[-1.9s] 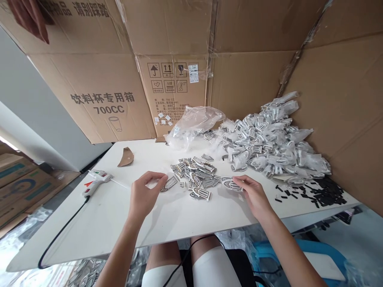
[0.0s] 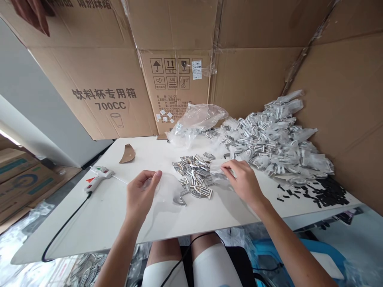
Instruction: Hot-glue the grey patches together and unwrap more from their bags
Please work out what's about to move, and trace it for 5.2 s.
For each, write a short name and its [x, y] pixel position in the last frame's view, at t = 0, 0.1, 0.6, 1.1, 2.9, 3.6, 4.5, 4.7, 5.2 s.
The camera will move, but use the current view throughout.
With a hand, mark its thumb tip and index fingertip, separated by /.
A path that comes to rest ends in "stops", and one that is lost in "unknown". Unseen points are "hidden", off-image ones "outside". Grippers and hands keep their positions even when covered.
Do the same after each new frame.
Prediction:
small clear plastic bag: [168, 191] [164, 190] [161, 187] [193, 199] hidden hidden hidden hidden hidden
grey pointed patch: [219, 178] [219, 176] [222, 188] stops
small clear plastic bag: [220, 177] [220, 175] [220, 174] [209, 201] hidden hidden hidden hidden hidden
left hand: [160, 172]/[157, 180] [157, 171]/[155, 179] [155, 171]/[153, 180] [184, 183]/[181, 194] [227, 218]/[223, 199] [224, 223]/[223, 209] [224, 222]/[221, 209] stops
right hand: [225, 168]/[223, 171] [226, 167]/[223, 170] [228, 162]/[224, 165] [221, 199]/[218, 192] [239, 247]/[235, 241] [269, 166]/[282, 153] [251, 163]/[254, 156] [252, 163]/[250, 158] [245, 165]/[241, 162]

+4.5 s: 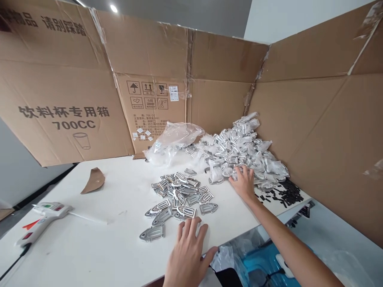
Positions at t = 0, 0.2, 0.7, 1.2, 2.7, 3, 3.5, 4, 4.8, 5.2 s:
grey patch in clear bag: hidden hidden [226, 176] [224, 183] [207, 192] [190, 184] [189, 190] [194, 195] [194, 191] [192, 191]
left hand: [213, 245]/[208, 231] [213, 245]/[208, 232] [211, 244]/[208, 233] [210, 239]/[209, 228] [213, 194]/[202, 192] [196, 187]/[187, 186] [186, 182]/[182, 185] [189, 180]/[188, 183] [189, 177]/[189, 175] [186, 176]/[188, 175]
right hand: [231, 176]/[233, 169] [232, 176]/[230, 172] [226, 179]/[223, 176] [223, 180]/[223, 175] [226, 188]/[222, 186] [225, 186]/[222, 186] [220, 183]/[219, 186] stops

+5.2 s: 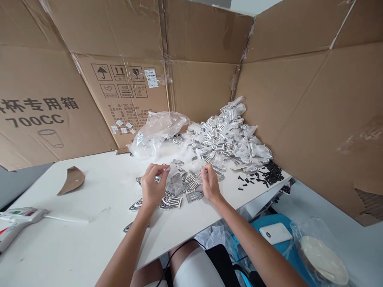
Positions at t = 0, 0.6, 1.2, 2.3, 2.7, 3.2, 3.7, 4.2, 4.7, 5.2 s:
grey patch in clear bag: [174, 183] [157, 175] [152, 169] hidden hidden hidden hidden hidden hidden hidden
grey patch in clear bag: [199, 168] [198, 169] [196, 171] [184, 185] [185, 183] [187, 185] [186, 183] [174, 169] [168, 166] [173, 172]
left hand: [167, 170]/[169, 168] [143, 166]/[141, 169] [135, 165]/[128, 171] [188, 188]/[187, 181] [183, 182]/[182, 179] [182, 182]/[187, 179] [176, 175]/[178, 179] [162, 169]/[163, 171] [163, 171]/[162, 172] [166, 172]/[166, 173]
right hand: [203, 170]/[203, 175] [203, 171]/[201, 174] [201, 177]/[195, 175] [194, 185]/[186, 183] [193, 183]/[192, 184] [191, 183]/[192, 184] [201, 174]/[199, 176] [201, 172]/[196, 175] [196, 175]/[196, 175] [196, 179]/[197, 168]

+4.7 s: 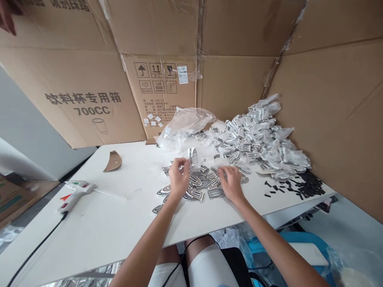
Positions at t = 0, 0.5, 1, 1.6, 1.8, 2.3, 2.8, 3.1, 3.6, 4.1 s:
grey patch in clear bag: [193, 158] [197, 164] [199, 165] [211, 173] [211, 172] [213, 169] [210, 170] [211, 173] [215, 181] [221, 179]
left hand: [188, 162]/[187, 163] [191, 163]/[190, 164] [194, 169]/[201, 168] [204, 174]/[208, 174] [204, 173]/[209, 171] [211, 176]/[210, 176] [204, 169]/[202, 174] [212, 178]/[202, 177] [212, 181]/[202, 179] [200, 169]/[204, 168]
right hand: [219, 171]/[217, 171] [218, 174]/[220, 163] [224, 171]/[226, 160] [215, 181]/[219, 182] [213, 180]/[218, 183] [213, 183]/[212, 184] [219, 178]/[219, 175] [217, 181]/[217, 176] [213, 185]/[217, 180] [224, 182]/[224, 176]

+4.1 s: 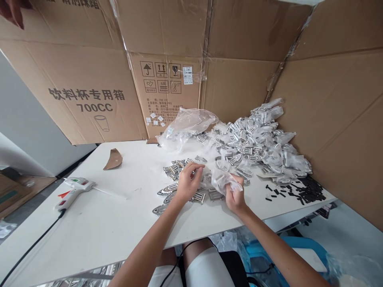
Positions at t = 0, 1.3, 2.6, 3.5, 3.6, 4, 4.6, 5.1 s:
grey patch in clear bag: hidden hidden [220, 159] [208, 154] [209, 151] [206, 158] [206, 157] [211, 157]
left hand: [203, 169]/[207, 169] [214, 179]/[216, 177] [207, 142]/[206, 146] [204, 145]/[204, 148] [204, 149]/[204, 149] [195, 154]/[196, 154] [201, 159]/[198, 155] [201, 155]/[200, 159]
right hand: [226, 183]/[226, 178] [216, 178]/[220, 178] [220, 166]/[219, 161] [205, 154]/[212, 155] [203, 154]/[211, 154] [204, 154]/[214, 155] [204, 155]/[214, 156] [208, 154]/[216, 156]

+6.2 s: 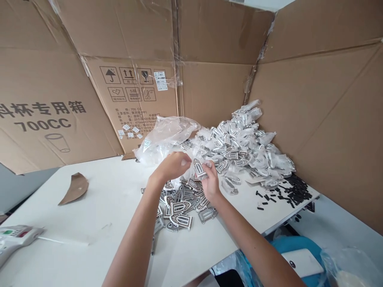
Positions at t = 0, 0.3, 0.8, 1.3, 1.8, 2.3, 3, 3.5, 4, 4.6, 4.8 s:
grey patch in clear bag: [199, 169] [196, 166] [187, 164] [190, 164] [184, 165] [180, 157] hidden hidden hidden hidden hidden
grey patch in clear bag: hidden hidden hidden hidden hidden [211, 160] [196, 164] [194, 164] [196, 166] stops
left hand: [190, 163]/[192, 167] [199, 169]/[188, 171] [188, 164]/[181, 168] [189, 164]/[183, 169] [185, 157]/[184, 161] [168, 152]/[171, 146] [195, 165]/[191, 173] [190, 163]/[190, 166] [188, 161]/[189, 165] [192, 161]/[189, 166] [194, 165]/[193, 169]
right hand: [204, 165]/[206, 166] [201, 164]/[202, 162] [196, 167]/[204, 172] [208, 162]/[206, 171] [207, 167]/[208, 167] [209, 167]/[209, 164] [198, 166]/[197, 169] [197, 167]/[196, 169] [205, 164]/[200, 164] [196, 170]/[200, 164] [195, 170]/[201, 165]

